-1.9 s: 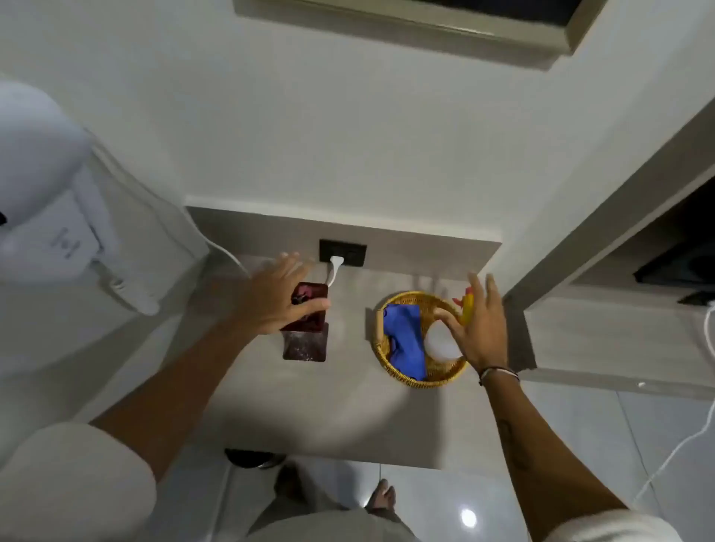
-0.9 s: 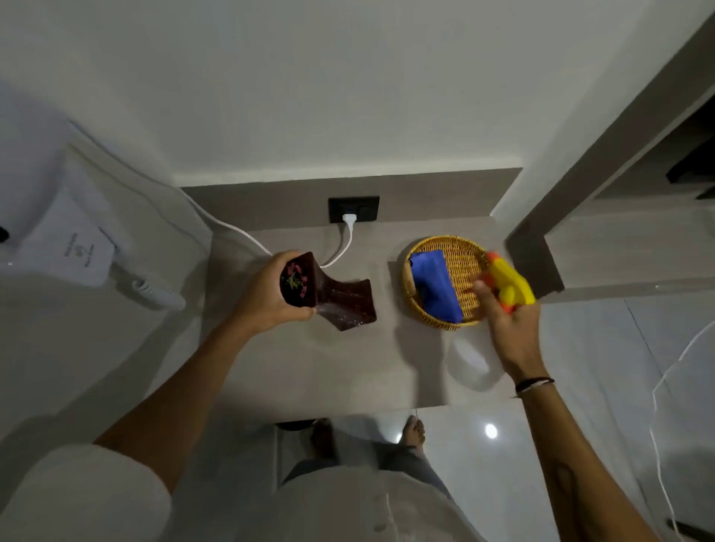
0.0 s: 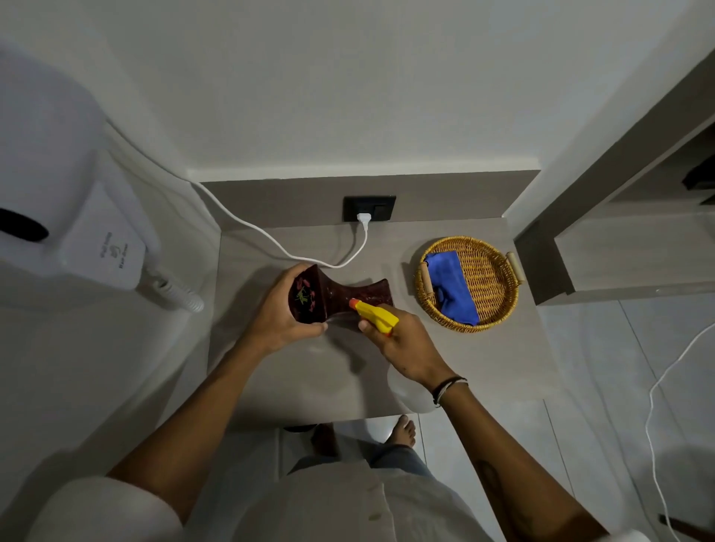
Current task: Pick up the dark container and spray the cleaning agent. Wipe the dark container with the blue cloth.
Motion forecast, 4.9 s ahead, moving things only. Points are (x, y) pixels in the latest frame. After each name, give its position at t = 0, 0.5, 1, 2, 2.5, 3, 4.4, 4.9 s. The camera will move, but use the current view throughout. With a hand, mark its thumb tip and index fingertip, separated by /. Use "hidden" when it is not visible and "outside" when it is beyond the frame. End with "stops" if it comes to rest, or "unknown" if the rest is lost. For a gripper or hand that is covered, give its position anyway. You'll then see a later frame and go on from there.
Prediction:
dark red hourglass-shaped vase: (338, 298) (342, 300) (340, 299) (345, 302) (343, 304) (350, 294) (360, 290) (367, 296)
white spray bottle with yellow trigger head: (399, 360) (427, 367) (404, 365) (418, 373) (409, 354) (420, 358) (507, 274) (498, 264)
left hand: (325, 327)/(313, 270) (331, 326)/(312, 269) (318, 278)/(308, 281) (333, 304)/(314, 303) (327, 287)/(302, 292) (335, 321)/(312, 295) (368, 310)/(336, 269) (373, 318)/(354, 253)
right hand: (361, 319)/(356, 300) (392, 321)/(401, 328) (365, 327)/(367, 324) (377, 337)/(376, 332) (370, 330)/(375, 331) (384, 324)/(386, 323) (508, 241)/(520, 233) (501, 244)/(514, 228)

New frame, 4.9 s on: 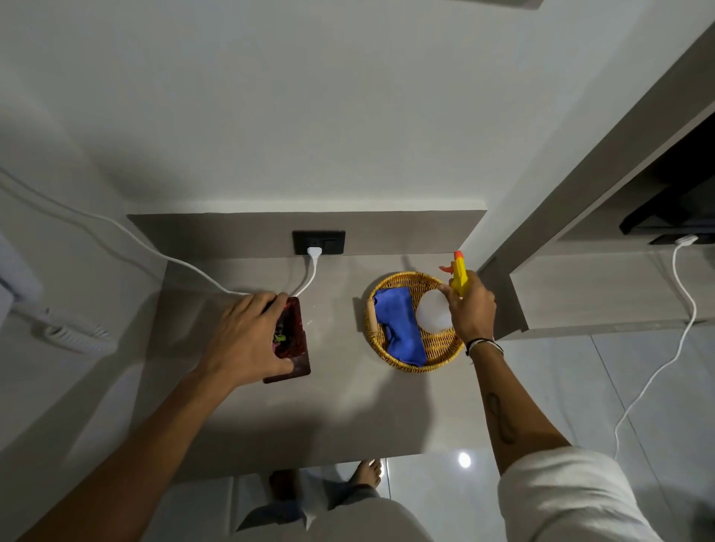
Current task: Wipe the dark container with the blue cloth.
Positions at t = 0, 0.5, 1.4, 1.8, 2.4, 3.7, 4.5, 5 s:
dark red hourglass-shaped vase: (290, 341) (292, 334) (276, 341) (256, 349) (263, 345) (289, 328) (271, 339) (270, 339)
blue cloth: (400, 325) (391, 305) (399, 304) (290, 345) (246, 347) (337, 359) (299, 327) (311, 324)
left hand: (298, 364)/(285, 293) (294, 360)/(283, 298) (288, 356)/(287, 311) (254, 355)/(243, 308) (246, 351)/(229, 308) (274, 309)/(243, 288) (247, 374)/(238, 330) (248, 376)/(239, 330)
right hand: (441, 284)/(455, 268) (387, 330)/(388, 299) (404, 346)/(405, 305) (310, 378)/(303, 334) (257, 371)/(248, 332) (348, 347)/(345, 320) (309, 365)/(300, 323) (322, 360)/(315, 319)

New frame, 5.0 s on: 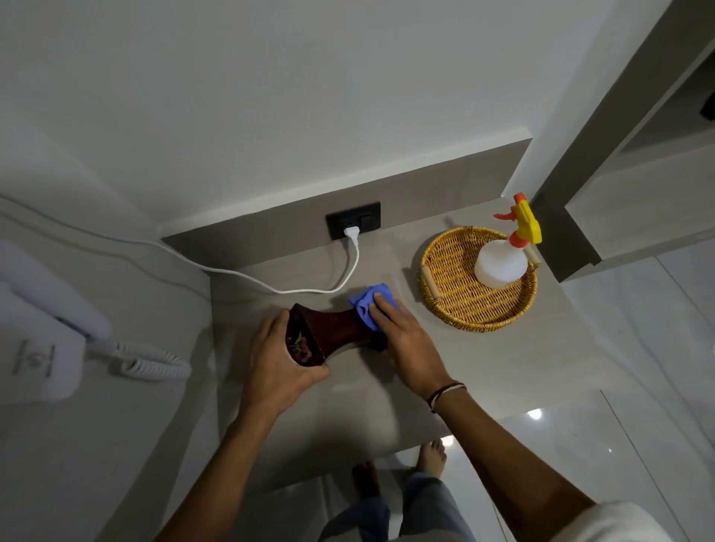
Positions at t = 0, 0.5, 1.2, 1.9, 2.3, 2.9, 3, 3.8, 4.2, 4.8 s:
blue cloth: (373, 305) (410, 317) (402, 337) (397, 332) (313, 335) (326, 334) (369, 320) (405, 350) (405, 352) (402, 333)
left hand: (327, 371)/(303, 327) (323, 366)/(301, 330) (342, 379)/(271, 284) (341, 360)/(297, 284) (315, 370)/(289, 309) (327, 384)/(284, 323) (333, 388)/(285, 317) (327, 333)/(281, 304) (345, 411)/(284, 297) (332, 383)/(301, 309)
right hand: (394, 340)/(376, 299) (422, 329)/(413, 297) (406, 327)/(391, 309) (405, 318)/(393, 296) (336, 372)/(316, 340) (348, 371)/(332, 336) (386, 356)/(370, 315) (412, 334)/(398, 311) (407, 332)/(391, 321) (411, 313)/(397, 301)

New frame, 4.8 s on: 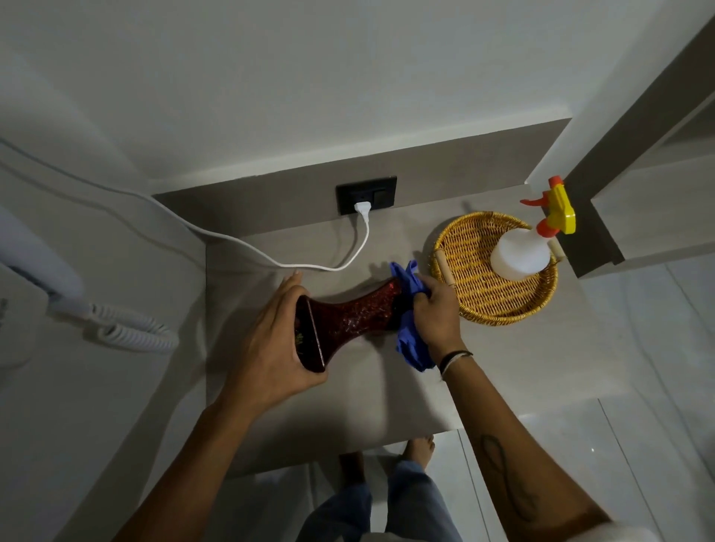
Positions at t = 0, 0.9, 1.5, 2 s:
dark red hourglass-shaped vase: (352, 318) (354, 318) (337, 319) (351, 308)
blue cloth: (411, 320) (321, 318) (371, 299) (478, 293)
left hand: (333, 368)/(305, 284) (330, 363)/(300, 304) (327, 363)/(308, 298) (371, 344)/(346, 262)
right hand: (423, 299)/(408, 285) (338, 363)/(327, 320) (384, 345)/(370, 295) (487, 333)/(487, 287)

